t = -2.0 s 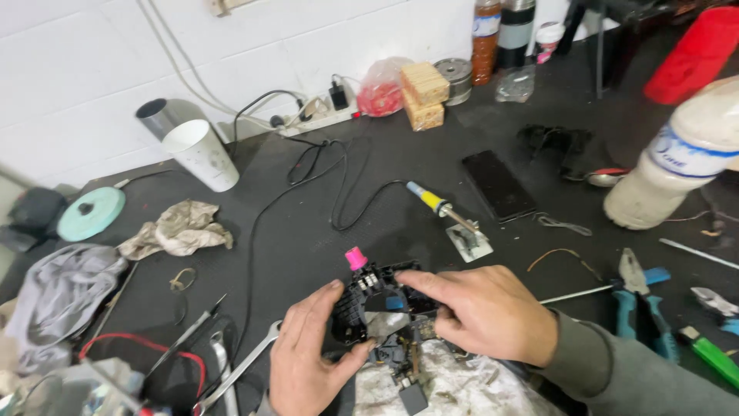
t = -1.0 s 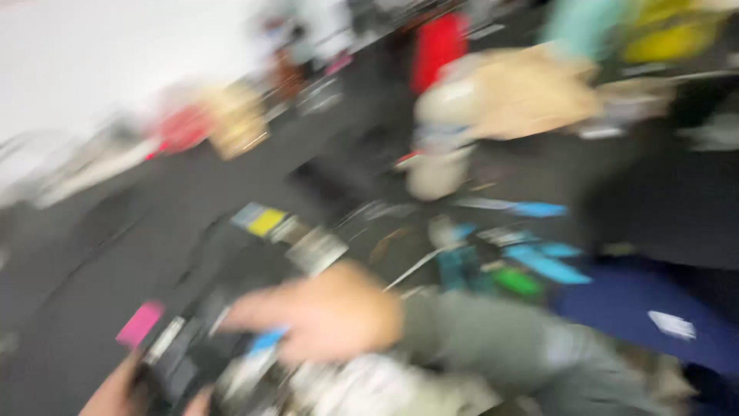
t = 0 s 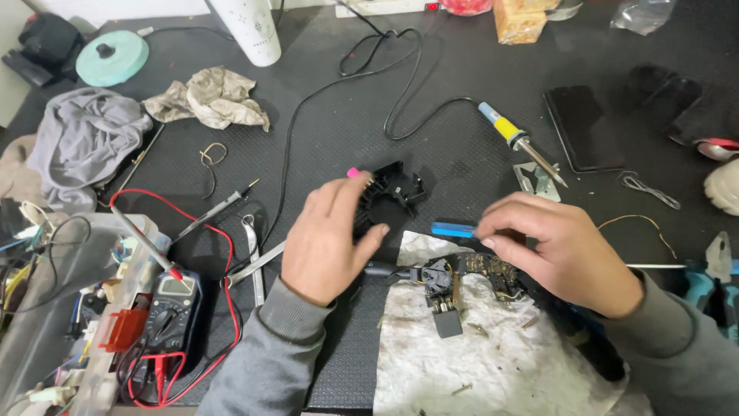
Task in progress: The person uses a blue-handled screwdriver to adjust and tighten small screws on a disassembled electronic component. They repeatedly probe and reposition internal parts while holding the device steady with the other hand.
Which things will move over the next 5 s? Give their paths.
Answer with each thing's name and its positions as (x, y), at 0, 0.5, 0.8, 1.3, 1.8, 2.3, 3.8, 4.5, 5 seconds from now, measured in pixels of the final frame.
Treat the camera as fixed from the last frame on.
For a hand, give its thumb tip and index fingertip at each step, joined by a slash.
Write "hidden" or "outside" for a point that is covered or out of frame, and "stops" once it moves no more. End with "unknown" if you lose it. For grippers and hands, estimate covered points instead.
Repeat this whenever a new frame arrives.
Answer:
black switch assembly with circuit board: (460, 277) (427, 278) (425, 282) (421, 294) (427, 290) stops
left hand: (383, 234)/(361, 177) (402, 293)/(403, 254) (400, 295)/(399, 259) (410, 288)/(405, 271) (411, 280)/(404, 269) (406, 281)/(406, 272) (410, 288)/(413, 278) stops
right hand: (490, 246)/(485, 233) (474, 281)/(469, 270) (460, 284)/(455, 275) (447, 285)/(441, 278) (447, 287)/(443, 265) (442, 301)/(436, 272) (441, 296)/(442, 274) (447, 293)/(433, 273) (447, 291)/(438, 265)

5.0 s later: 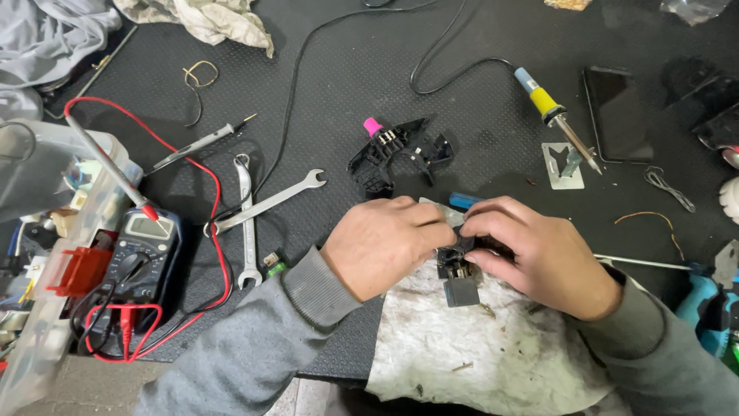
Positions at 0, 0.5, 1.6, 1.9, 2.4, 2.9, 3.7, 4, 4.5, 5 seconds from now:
small blue-handled flat screwdriver: (476, 205) (476, 205) (503, 206) (535, 158) (537, 229) (535, 233) (533, 235) (530, 236) (527, 239) (527, 243)
black switch assembly with circuit board: (458, 260) (466, 258) (487, 246) (481, 243) (463, 250) (458, 251) stops
left hand: (432, 252)/(444, 240) (428, 247)/(451, 234) (416, 248)/(449, 232) (409, 249)/(448, 234) (414, 249)/(449, 235) stops
right hand: (470, 263)/(466, 235) (472, 259)/(469, 235) (535, 215)/(535, 202) (548, 208)/(552, 196) (484, 246)/(478, 241) (480, 249)/(472, 247) stops

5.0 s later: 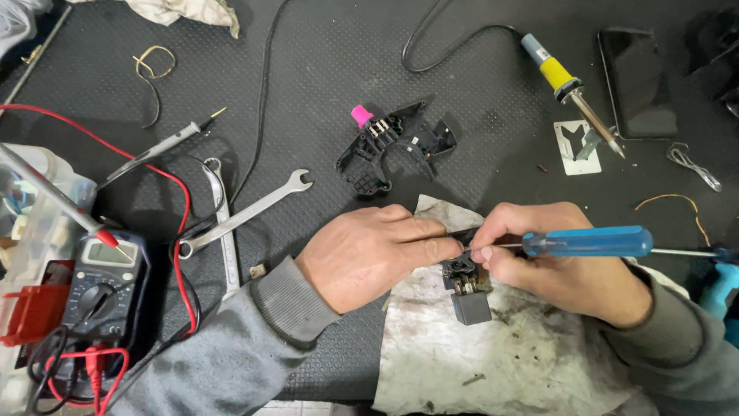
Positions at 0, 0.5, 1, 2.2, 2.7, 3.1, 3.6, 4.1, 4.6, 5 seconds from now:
small blue-handled flat screwdriver: (544, 244) (546, 248) (546, 243) (548, 237) (552, 238) (572, 256) (494, 290) (540, 265) (522, 270) (528, 265)
black switch assembly with circuit board: (465, 263) (463, 264) (465, 264) (479, 268) (480, 270) (480, 269) (465, 275) (464, 274) (470, 271) (470, 268)
small black plastic switch piece: hidden hidden hidden hidden hidden (470, 240) (456, 257) (485, 226) (473, 237) (473, 238)
left hand: (416, 266)/(456, 246) (415, 265)/(457, 246) (417, 265)/(458, 244) (457, 265)/(456, 249) (456, 261)/(455, 250) (453, 257)/(453, 247) (437, 252)/(431, 239) (443, 263)/(441, 254) (447, 270)/(448, 258) (443, 274)/(449, 256)
right hand: (488, 259)/(478, 253) (485, 262)/(479, 254) (487, 260)/(479, 253) (489, 258)/(487, 250) (492, 256)/(489, 250) (499, 242)/(484, 236) (464, 287)/(462, 250) (483, 252)/(490, 217) (473, 249)/(479, 220) (479, 257)/(479, 227)

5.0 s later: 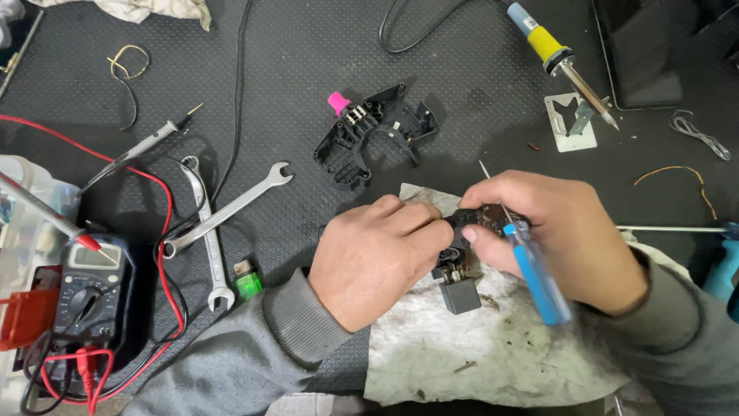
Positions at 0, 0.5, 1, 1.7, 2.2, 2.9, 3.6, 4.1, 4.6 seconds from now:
small blue-handled flat screwdriver: (521, 245) (546, 289) (533, 293) (542, 262) (539, 257) (608, 160) (573, 174) (575, 173) (585, 178)
black switch assembly with circuit board: (458, 252) (450, 261) (448, 260) (456, 256) (457, 257) (482, 248) (482, 248) (482, 248) (462, 239)
small black plastic switch piece: (464, 220) hidden hidden (484, 245) (483, 242) (518, 169) (484, 181) (486, 179) (494, 180)
left hand: (434, 258)/(438, 240) (435, 252)/(433, 241) (434, 251)/(432, 237) (436, 250)/(434, 237) (435, 250)/(437, 238) (463, 190)/(462, 174) (470, 198)/(471, 183) (462, 193)/(461, 181) (423, 231)/(427, 218)
right hand: (471, 239)/(469, 208) (497, 293)/(471, 258) (494, 289)/(472, 255) (490, 270)/(479, 231) (486, 262)/(476, 228) (555, 156)/(502, 174) (521, 162)/(477, 179) (524, 162)/(482, 177) (522, 175)/(489, 177)

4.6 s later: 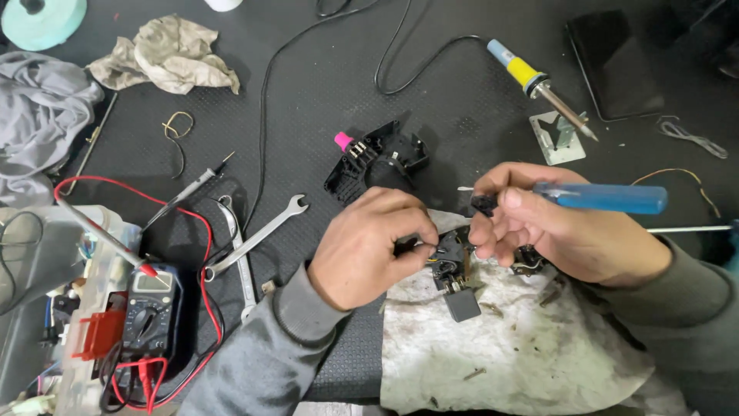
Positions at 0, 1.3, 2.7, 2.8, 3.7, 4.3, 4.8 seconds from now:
small blue-handled flat screwdriver: (563, 195) (543, 223) (510, 235) (512, 238) (496, 270) (503, 250) (507, 220)
small black plastic switch piece: (485, 203) (471, 222) (462, 240) (463, 242) (458, 251) (468, 235) (494, 210)
left hand: (425, 251)/(426, 239) (435, 265)/(437, 251) (438, 257)/(437, 245) (436, 261)/(437, 246) stops
right hand: (507, 197)/(481, 202) (479, 239)/(468, 222) (470, 254)/(458, 226) (472, 255)/(459, 227) (469, 281)/(461, 239) (470, 262)/(467, 221) (481, 230)/(484, 199)

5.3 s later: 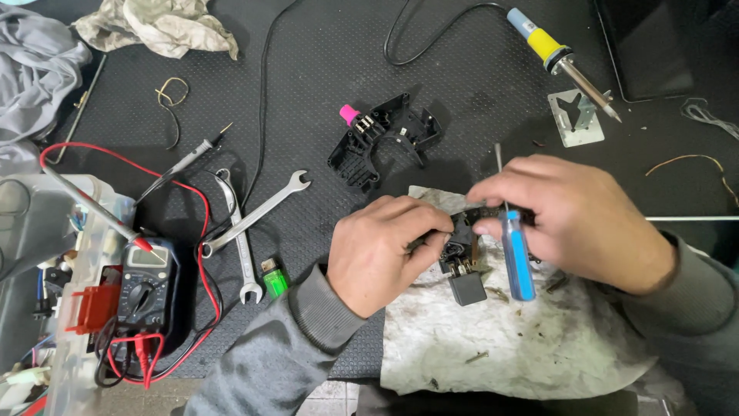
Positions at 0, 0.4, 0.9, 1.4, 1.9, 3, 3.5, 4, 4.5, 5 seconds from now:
small blue-handled flat screwdriver: (513, 226) (514, 248) (497, 252) (487, 253) (505, 244) (532, 217) (526, 205) stops
black switch assembly with circuit board: (466, 244) (460, 251) (456, 252) stops
small black plastic switch piece: (478, 214) (457, 229) (451, 229) (449, 232) hidden hidden hidden hidden hidden hidden
left hand: (444, 239)/(444, 226) (444, 235)/(443, 222) (436, 243)/(435, 224) (439, 240)/(436, 227) (437, 244)/(437, 229) (437, 246)/(437, 232) (440, 244)/(439, 233) stops
right hand: (477, 234)/(476, 198) (465, 246)/(469, 226) (463, 250)/(469, 234) (465, 250)/(468, 239) (471, 244)/(469, 222) (485, 232)/(481, 231) (486, 222)/(482, 226) (485, 226)/(480, 229) stops

